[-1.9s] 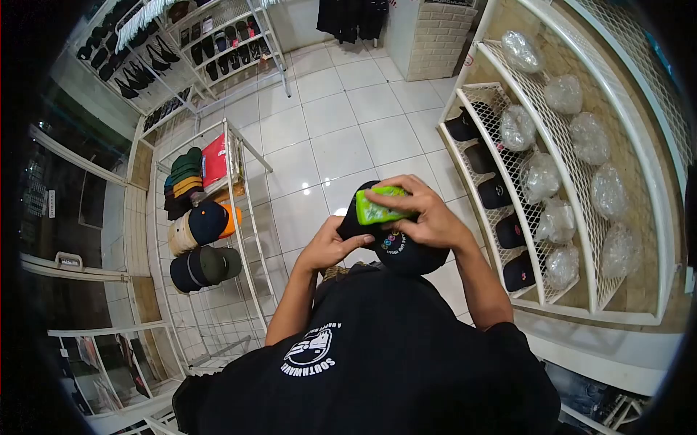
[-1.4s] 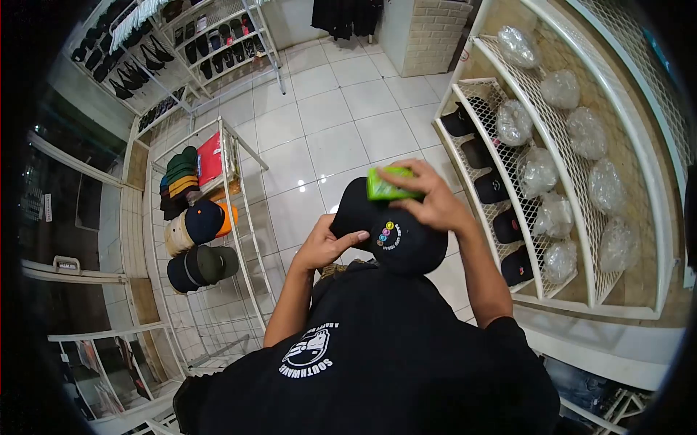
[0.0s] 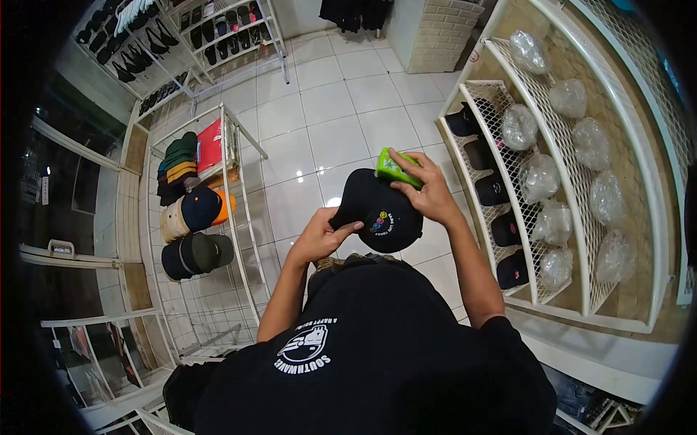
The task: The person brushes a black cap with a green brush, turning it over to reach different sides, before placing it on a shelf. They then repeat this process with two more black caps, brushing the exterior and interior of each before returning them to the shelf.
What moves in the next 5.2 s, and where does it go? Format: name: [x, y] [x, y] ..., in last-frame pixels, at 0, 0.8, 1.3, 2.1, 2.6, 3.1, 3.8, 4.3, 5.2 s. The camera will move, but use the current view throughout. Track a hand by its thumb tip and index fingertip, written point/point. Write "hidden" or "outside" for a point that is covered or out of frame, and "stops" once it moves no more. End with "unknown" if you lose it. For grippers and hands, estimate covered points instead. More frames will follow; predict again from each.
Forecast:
black cap with colorful logo: [378, 211] [370, 204] [364, 193] [381, 180] [384, 197] [373, 219] [369, 201] stops
green brush: [400, 169] [378, 165] [378, 180] [438, 163] [412, 148] [375, 169] [408, 165] [413, 159] [411, 159]
left hand: [361, 223]/[361, 219] [360, 213]/[363, 210] [360, 206]/[362, 202] [362, 202]/[363, 197] [373, 175]/[385, 168] [374, 189]/[377, 175] [355, 172]/[369, 175] [347, 171]/[362, 169] [348, 168]/[360, 168]
right hand: [393, 188]/[387, 152] [378, 181]/[374, 145] [372, 197]/[369, 160] [447, 159]/[432, 141] [413, 157]/[404, 124] [380, 184]/[361, 152] [401, 174]/[408, 141] [407, 164]/[414, 135] [401, 167]/[410, 138]

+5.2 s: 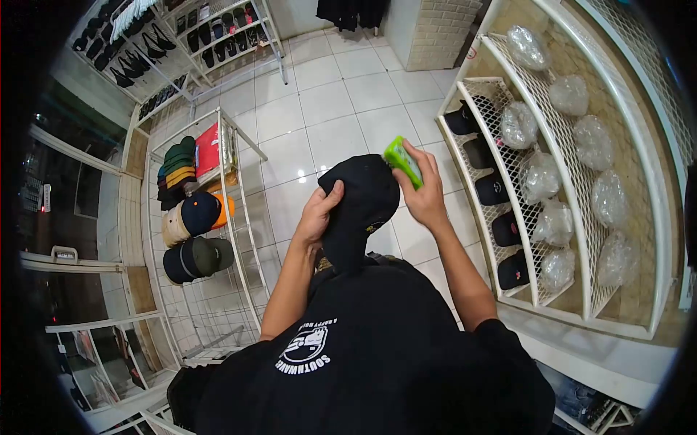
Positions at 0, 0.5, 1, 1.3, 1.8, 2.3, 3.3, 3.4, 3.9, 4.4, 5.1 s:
black cap with colorful logo: [358, 207] [347, 197] [350, 194] [348, 194] [346, 201] [347, 200] [314, 197] [296, 192] [242, 195] [193, 183] [215, 183]
green brush: [403, 163] [378, 181] [399, 174] [401, 173] [375, 181] [383, 167] [342, 163] [312, 185] [272, 158] [251, 183] [271, 185]
left hand: [337, 176]/[351, 174] [324, 167]/[345, 163] [321, 164]/[345, 160] [318, 163]/[340, 158] [321, 170]/[336, 170] [321, 173]/[338, 170] [290, 167]/[311, 165] [271, 164]/[292, 160] [222, 166]/[241, 164] [181, 173]/[191, 164] [201, 193]/[205, 181]
right hand: [392, 172]/[401, 142] [377, 196]/[376, 162] [394, 188]/[399, 154] [396, 182]/[405, 153] [372, 191]/[371, 162] [377, 176]/[382, 144] [338, 176]/[341, 142] [310, 198]/[305, 168] [268, 163]/[271, 138] [244, 177]/[250, 161] [266, 178]/[269, 168]

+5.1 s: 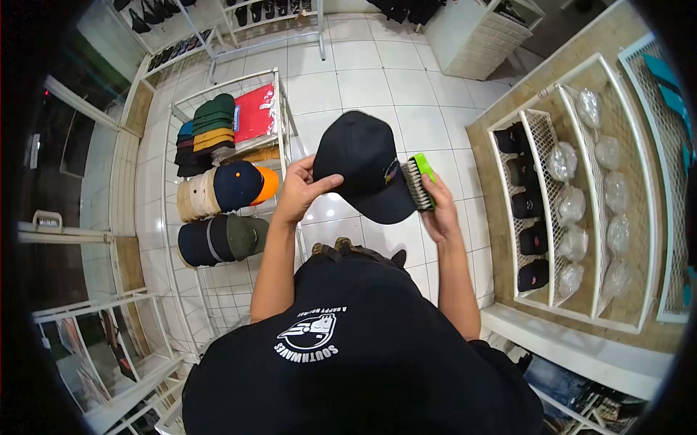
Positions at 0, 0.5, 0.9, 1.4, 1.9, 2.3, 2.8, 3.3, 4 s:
black cap with colorful logo: [363, 165] [376, 172] [377, 177] [389, 201] [389, 215] [390, 204] [393, 180] [385, 180] [380, 201]
green brush: [420, 182] [413, 177] [414, 161] [421, 160] [405, 166] [420, 159] [435, 180] [426, 178] [408, 169]
left hand: [340, 174]/[340, 158] [371, 173]/[376, 164] [372, 173]/[376, 162] [385, 199]/[390, 186] [384, 207]/[391, 188] [385, 205]/[391, 184] [378, 197]/[382, 168] [388, 194]/[386, 177] [385, 216]/[390, 194]
right hand: [422, 174]/[414, 161] [404, 180]/[423, 152] [403, 169]/[420, 138] [413, 167]/[422, 135] [399, 181]/[399, 147] [411, 168]/[418, 136] [434, 174]/[436, 155] [415, 187]/[431, 155] [407, 176]/[416, 140]

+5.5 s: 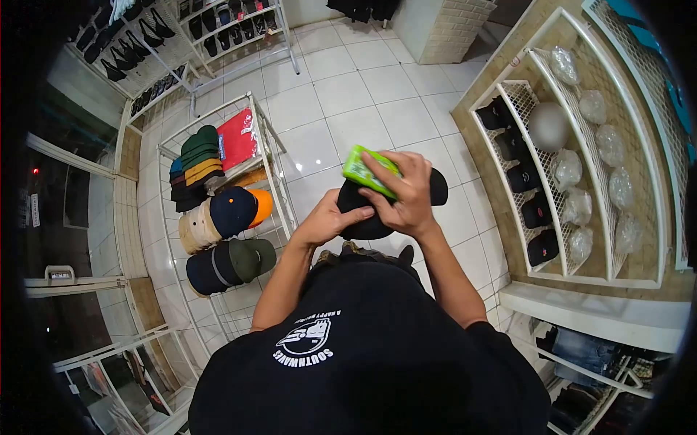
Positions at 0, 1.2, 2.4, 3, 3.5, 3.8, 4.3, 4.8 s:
black cap with colorful logo: [370, 207] [343, 153] [378, 211] [365, 181] [360, 169] [381, 156] [368, 175] [368, 189]
green brush: [371, 172] [381, 190] [383, 168] [415, 162] [421, 186] [446, 161] [425, 155] [411, 151]
left hand: [370, 210]/[375, 199] [319, 158]/[329, 144] [354, 173]/[372, 170] [323, 166]/[342, 154] [321, 156]/[339, 154] [318, 153]/[340, 172] [345, 164]/[336, 166] [344, 173]/[333, 186]
right hand: [363, 190]/[363, 154] [374, 203]/[384, 168] [382, 186]/[374, 153] [407, 177]/[425, 134] [412, 196]/[437, 146] [424, 168]/[440, 137] [407, 174]/[407, 162] [401, 151]/[419, 133]

